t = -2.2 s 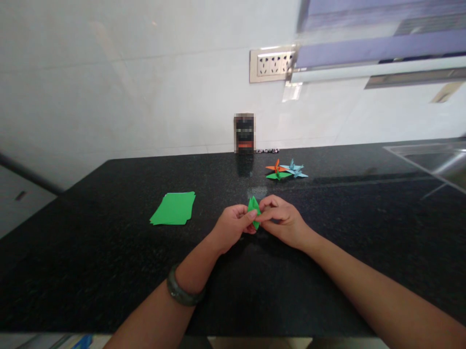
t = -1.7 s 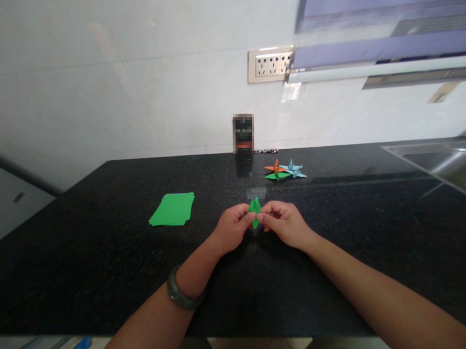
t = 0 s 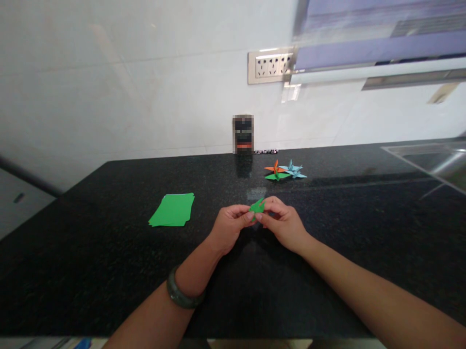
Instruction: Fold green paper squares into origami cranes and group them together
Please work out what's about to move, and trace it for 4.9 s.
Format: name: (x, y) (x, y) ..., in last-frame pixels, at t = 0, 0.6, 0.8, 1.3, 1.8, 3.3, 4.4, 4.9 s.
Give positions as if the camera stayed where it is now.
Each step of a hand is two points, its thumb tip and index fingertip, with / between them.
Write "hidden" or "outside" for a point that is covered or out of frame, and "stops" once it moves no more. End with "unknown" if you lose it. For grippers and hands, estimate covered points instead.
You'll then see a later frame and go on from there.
green origami crane: (257, 207) (258, 208) (257, 208) (255, 213) (253, 216) (250, 218) (248, 218) (245, 216)
right hand: (256, 215)/(253, 214) (265, 211)/(251, 208) (261, 212)/(253, 210) (256, 215)/(260, 223) (258, 211)/(257, 209) (264, 213)/(256, 214) (261, 219)/(256, 223) (262, 209)/(260, 215)

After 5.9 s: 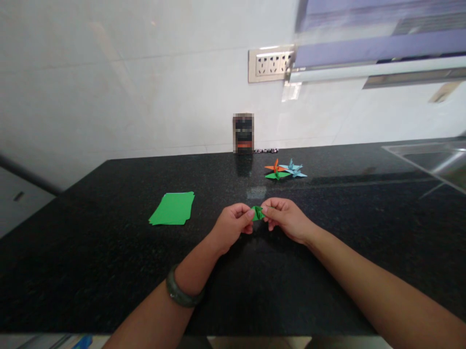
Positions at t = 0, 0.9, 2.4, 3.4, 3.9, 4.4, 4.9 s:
green origami crane: (257, 213) (258, 211) (257, 212) (255, 208) (256, 206) (257, 204) (260, 203)
left hand: (258, 211)/(253, 219) (258, 212)/(254, 217) (254, 207)/(256, 216) (254, 209)/(254, 213) (252, 207)/(252, 215) (246, 204)/(244, 210) (237, 196)/(249, 206)
right hand: (259, 210)/(262, 214) (260, 209)/(264, 214) (263, 206)/(265, 212) (264, 209)/(262, 211) (266, 209)/(262, 208) (266, 208)/(264, 207) (266, 206)/(270, 208)

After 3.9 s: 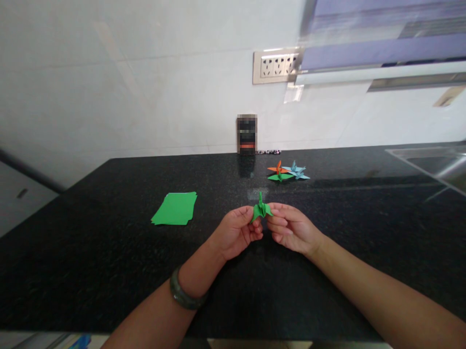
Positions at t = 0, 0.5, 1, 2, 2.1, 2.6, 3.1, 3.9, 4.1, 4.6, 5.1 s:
green origami crane: (261, 209) (262, 207) (265, 206) (276, 206) (278, 202) (288, 187) (284, 184) stops
left hand: (257, 210)/(256, 217) (250, 207)/(249, 213) (242, 199)/(253, 209) (267, 205)/(261, 215) (259, 200)/(255, 212) (232, 191)/(232, 202) (231, 190)/(231, 201) (183, 216)/(171, 215) (189, 218)/(177, 208) (191, 214)/(180, 213) (194, 207)/(183, 205)
right hand: (271, 212)/(267, 211) (271, 211)/(268, 210) (271, 209)/(275, 211) (284, 202)/(294, 211) (285, 199)/(296, 208) (295, 185)/(299, 190) (299, 182)/(299, 188) (270, 209)/(270, 211) (268, 209)/(269, 212) stops

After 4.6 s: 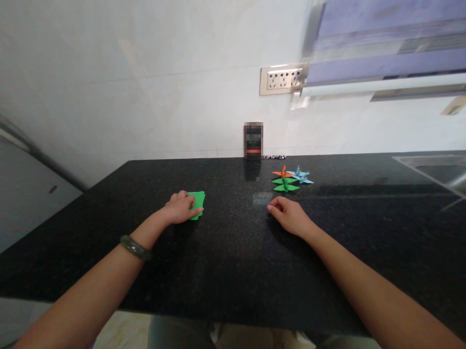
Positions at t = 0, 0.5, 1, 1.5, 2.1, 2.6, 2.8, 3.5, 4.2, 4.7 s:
green paper square: (188, 206) (189, 207) (187, 207) (187, 205) (204, 201) (210, 202) (221, 205) (262, 197) (260, 208) (262, 210)
left hand: (203, 209)/(193, 208) (205, 203)/(195, 202) (194, 203)/(191, 206) (195, 203)/(192, 204) (213, 208)/(205, 209) (217, 206)/(206, 206) (209, 201)/(202, 203) (255, 198)/(248, 197) (248, 194)/(260, 198) (262, 208)/(261, 203)
right hand: (269, 207)/(271, 210) (270, 208)/(271, 211) (269, 208)/(270, 212) (269, 209)/(270, 211) (227, 199)/(231, 208) (219, 200)/(221, 204) (236, 200)/(237, 204) (280, 192)/(278, 195) (271, 203)/(274, 206) (270, 202)/(273, 201)

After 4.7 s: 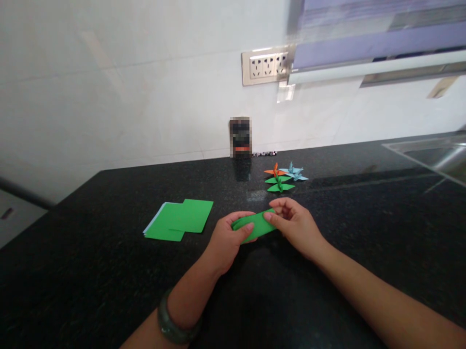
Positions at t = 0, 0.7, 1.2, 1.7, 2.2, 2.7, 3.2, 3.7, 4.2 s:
left hand: (257, 224)/(255, 215) (251, 221)/(249, 221) (251, 221)/(248, 220) (251, 220)/(245, 216) (249, 218)/(247, 220) (250, 219)/(246, 223) (251, 221)/(252, 225) stops
right hand: (265, 215)/(268, 211) (265, 213)/(268, 220) (265, 213)/(268, 219) (266, 212)/(269, 219) (267, 210)/(269, 218) (266, 213)/(268, 220) (263, 217)/(264, 223) (264, 216)/(265, 224) (249, 231)/(255, 231)

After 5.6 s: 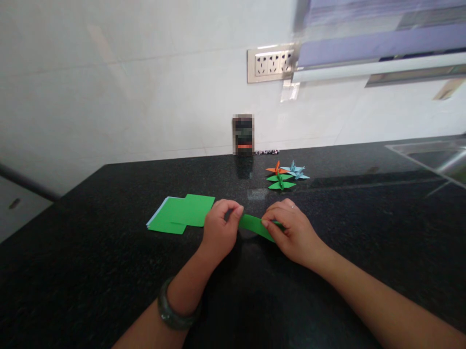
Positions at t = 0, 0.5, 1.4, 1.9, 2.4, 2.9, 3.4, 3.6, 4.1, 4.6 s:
green paper square: (254, 225) (251, 219) (257, 217) (258, 218) (256, 216) (256, 216) (257, 215) (257, 215) (258, 224) (248, 221)
left hand: (240, 207)/(241, 211) (240, 205)/(240, 210) (257, 214)/(255, 224) (258, 214)/(257, 227) (259, 214)/(253, 228) (256, 213)/(249, 230) (258, 215)/(253, 230) (262, 219)/(257, 229) (263, 220)/(262, 225) (250, 206)/(253, 206)
right hand: (267, 221)/(264, 226) (272, 217)/(269, 221) (261, 215)/(265, 223) (261, 216)/(268, 226) (258, 225)/(274, 231) (257, 227)/(273, 232) (256, 228)/(273, 233) (259, 222)/(271, 230) (272, 206)/(268, 205) (261, 236)/(255, 239)

